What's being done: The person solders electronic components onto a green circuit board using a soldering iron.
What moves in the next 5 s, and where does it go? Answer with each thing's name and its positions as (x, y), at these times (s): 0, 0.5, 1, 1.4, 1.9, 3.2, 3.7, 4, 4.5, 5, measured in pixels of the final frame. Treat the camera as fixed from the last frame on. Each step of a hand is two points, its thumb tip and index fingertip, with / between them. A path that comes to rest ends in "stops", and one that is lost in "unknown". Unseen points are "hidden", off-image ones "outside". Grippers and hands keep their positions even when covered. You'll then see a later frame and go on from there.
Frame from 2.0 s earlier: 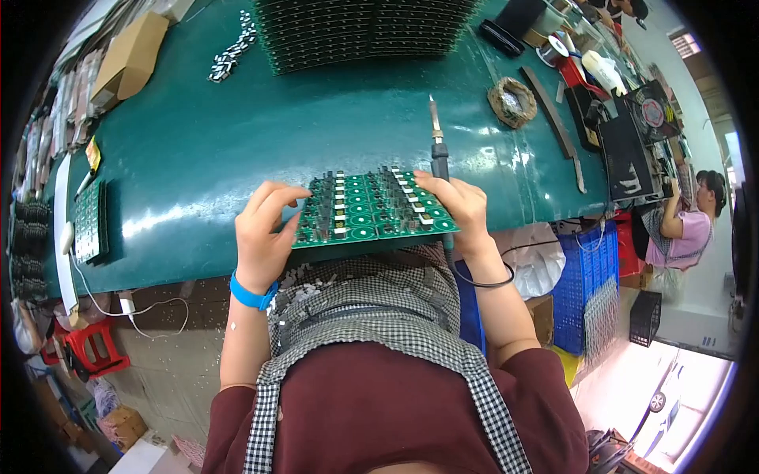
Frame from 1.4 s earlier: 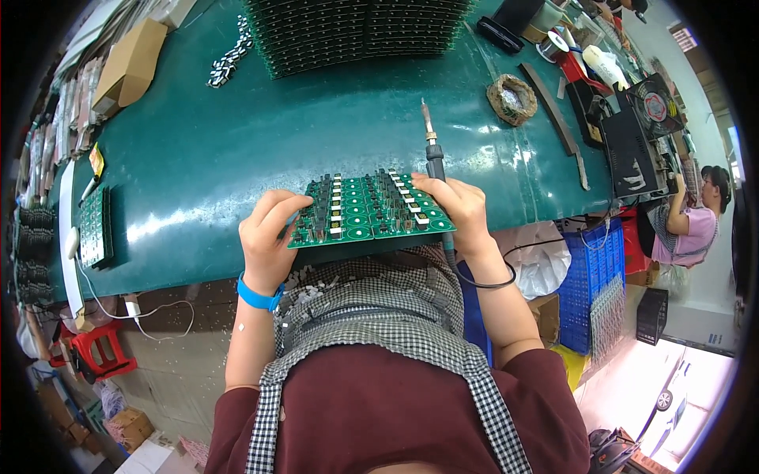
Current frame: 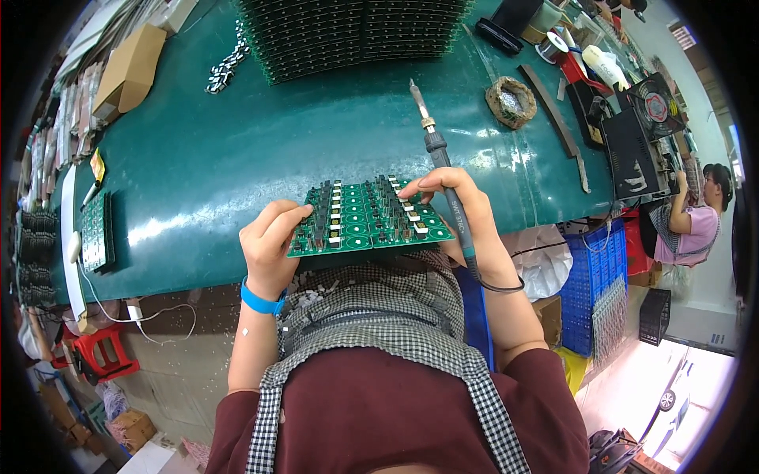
green circuit board panel: (368, 217) (367, 218) (367, 216) (366, 217) (368, 220) (367, 218) (366, 211) (343, 206) (378, 190) (359, 172)
soldering iron: (445, 169) (457, 174) (473, 174) (471, 173) (431, 167) (423, 158) (459, 164) (435, 155) (441, 168) (523, 153)
left hand: (296, 226)/(306, 206) (298, 224)/(306, 207) (297, 222)/(305, 205) (297, 224)/(305, 207) (298, 226)/(308, 211) (293, 226)/(306, 209) (294, 221)/(304, 204) (278, 217)/(280, 209) (276, 203)/(272, 214) (145, 167)/(145, 156)
right hand: (423, 215)/(419, 185) (428, 221)/(432, 192) (434, 212)/(448, 183) (433, 213)/(444, 182) (419, 205)/(411, 175) (406, 216)/(404, 175) (432, 196)/(438, 169) (410, 201)/(421, 176) (417, 196)/(426, 181) (521, 173)/(523, 148)

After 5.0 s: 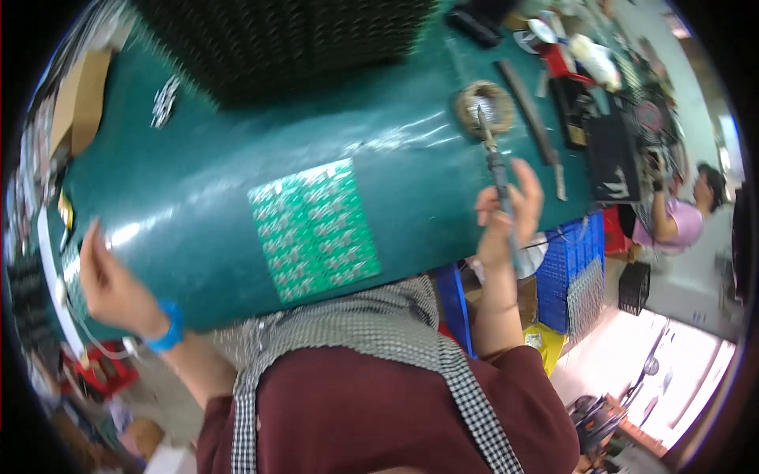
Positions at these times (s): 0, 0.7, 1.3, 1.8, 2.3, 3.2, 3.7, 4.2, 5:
soldering iron: (499, 180) (419, 210) (412, 212) (407, 221) (413, 219) (409, 220) (428, 239) (410, 236) (417, 253)
thin solder wire: hidden (336, 174) (339, 173) (339, 175) (339, 177) (336, 187) (341, 208) (342, 196) (347, 214)
left hand: (115, 222)/(112, 209) (330, 181)/(324, 179) (329, 180)/(326, 174) (332, 184)/(332, 180) (328, 182)/(326, 177) (329, 200)/(325, 195) (331, 220)/(328, 212) (333, 208)/(331, 200) (337, 225)/(336, 214)
right hand: (493, 207)/(500, 170) (407, 203)/(408, 192) (398, 205)/(399, 193) (394, 218)/(396, 203) (398, 211)/(399, 197) (397, 220)/(401, 202) (432, 251)/(437, 225) (407, 240)/(409, 222) (418, 256)/(417, 241)

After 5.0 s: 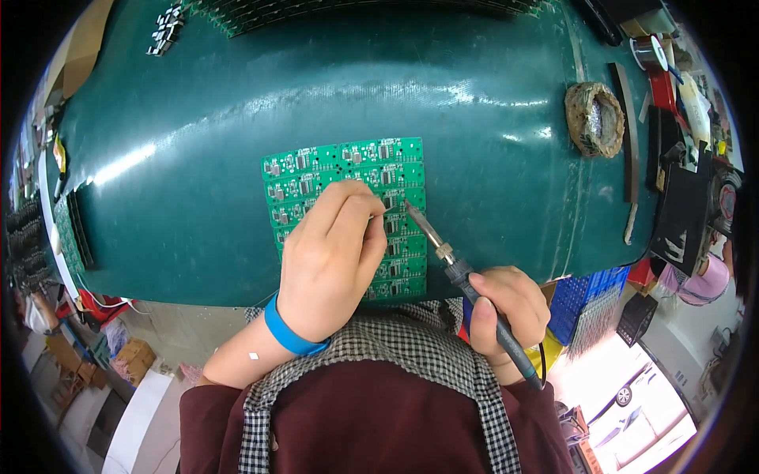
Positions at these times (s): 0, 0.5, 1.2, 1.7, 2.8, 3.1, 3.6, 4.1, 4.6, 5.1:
soldering iron: (472, 289) (463, 288) (464, 309) (458, 315) (456, 328) (455, 335) (457, 340) (459, 350) (453, 349) (468, 355)
thin solder wire: (389, 210) (392, 201) (390, 224) hidden (390, 244) (391, 252) (392, 263) (397, 278) (394, 276) hidden
left hand: (373, 221)/(375, 209) (377, 214)/(380, 202) (374, 237)/(374, 226) (384, 237)/(385, 231) (370, 254)/(377, 248) (374, 261)/(379, 256) (376, 271)/(380, 266) (374, 279)/(378, 281) (380, 281)/(384, 278) (349, 277)/(348, 277)
right hand: (471, 293)/(476, 274) (460, 291)/(464, 272) (465, 310)/(467, 293) (456, 314)/(458, 298) (455, 324)/(457, 309) (455, 334)/(457, 320) (455, 336)/(457, 323) (460, 349)/(461, 335) (453, 346)/(454, 335) (472, 354)/(475, 340)

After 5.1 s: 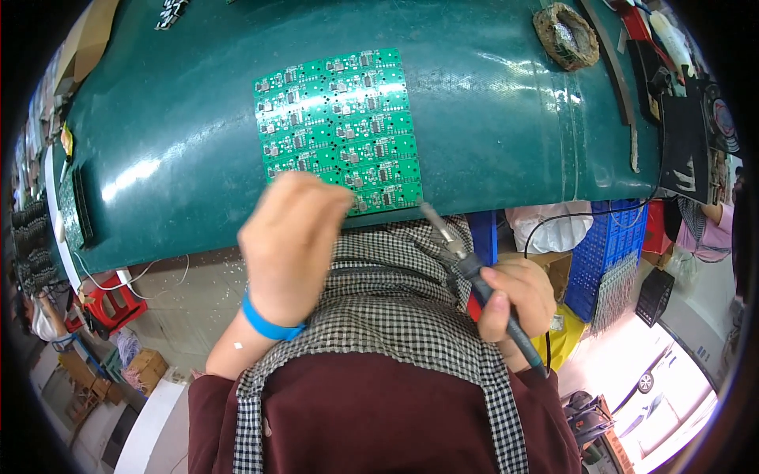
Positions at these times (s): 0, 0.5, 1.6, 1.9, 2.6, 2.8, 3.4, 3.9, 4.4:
soldering iron: (483, 287) (511, 198) (383, 149) (374, 163) (379, 176) (379, 178) (393, 202) (400, 216) (401, 225)
thin solder wire: hidden hidden (292, 103) (299, 102) (298, 120) (308, 119) (309, 136) (316, 144) (318, 154)
left hand: (340, 199)/(337, 194) (213, 176)/(211, 175) (283, 116)/(274, 108) (288, 114)/(282, 111) (288, 133)/(283, 126) (295, 135)/(292, 125) (297, 152)/(291, 141) (296, 162)/(298, 151) (305, 168)/(303, 158)
right hand: (488, 286)/(488, 268) (503, 221)/(518, 191) (379, 151)/(383, 131) (371, 167)/(378, 145) (378, 175)/(378, 155) (379, 181)/(379, 161) (397, 200)/(395, 182) (403, 213)/(403, 198) (401, 224)/(399, 208)

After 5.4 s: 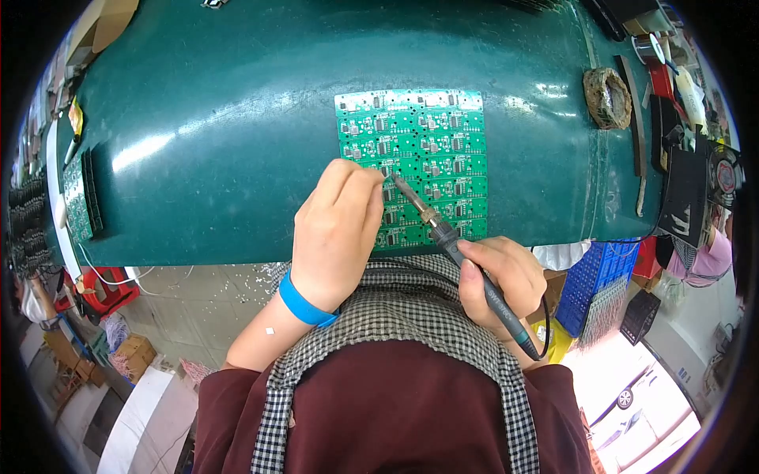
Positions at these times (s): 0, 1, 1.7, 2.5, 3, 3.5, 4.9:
green circuit board panel: (414, 168) (414, 168) (414, 168) (414, 168) (414, 168) (414, 168) (91, 208)
soldering iron: (463, 261) (466, 277) (462, 274) (462, 287) (464, 303) (458, 304) (573, 155)
thin solder wire: (388, 177) (386, 186) (392, 189) (392, 210) (382, 229) (395, 226) hidden
left hand: (372, 189)/(375, 180) (369, 199)/(371, 193) (373, 197)/(376, 189) (377, 215)/(380, 209) (376, 232)/(375, 225) (382, 229)/(384, 227) (84, 262)/(79, 245)
right hand: (459, 258)/(464, 245) (463, 273)/(468, 261) (454, 270)/(460, 260) (460, 283)/(461, 275) (464, 299)/(467, 291) (456, 300)/(457, 292) (576, 132)/(575, 125)

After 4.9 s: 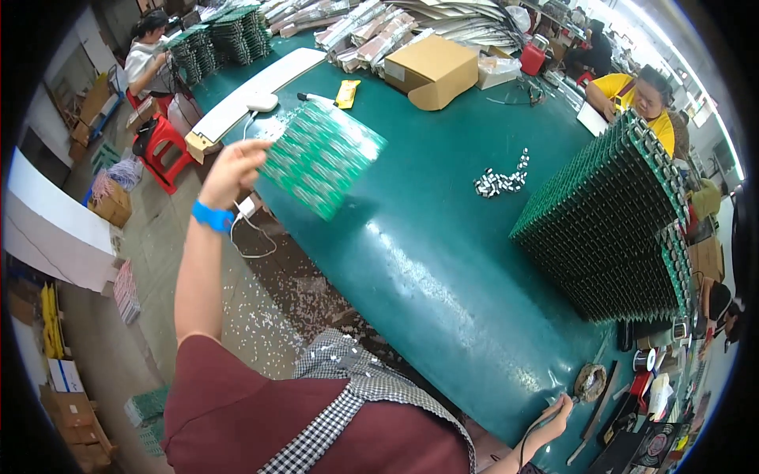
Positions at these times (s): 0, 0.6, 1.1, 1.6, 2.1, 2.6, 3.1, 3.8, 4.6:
green circuit board panel: (320, 156) (313, 130) stops
soldering iron: (550, 412) (662, 374) (690, 285) (636, 426) (516, 396) stops
green circuit board panel: (676, 263) (676, 263) (677, 250) (589, 384) (465, 380) (470, 376) (479, 387) (471, 385) (465, 393)
left hand: (267, 156)/(276, 144) (252, 121)/(252, 116) (245, 150)/(257, 155) (451, 306)/(471, 278) (431, 344)/(439, 342) (427, 340)/(444, 338) (436, 358)/(449, 359) unknown
right hand: (562, 399)/(564, 396) (672, 345)/(684, 341) (678, 301)/(683, 288) (613, 419)/(621, 412) (489, 395)/(497, 392) (494, 389)/(502, 390) (499, 395)/(507, 389) (497, 395)/(506, 391) (492, 398)/(502, 395)

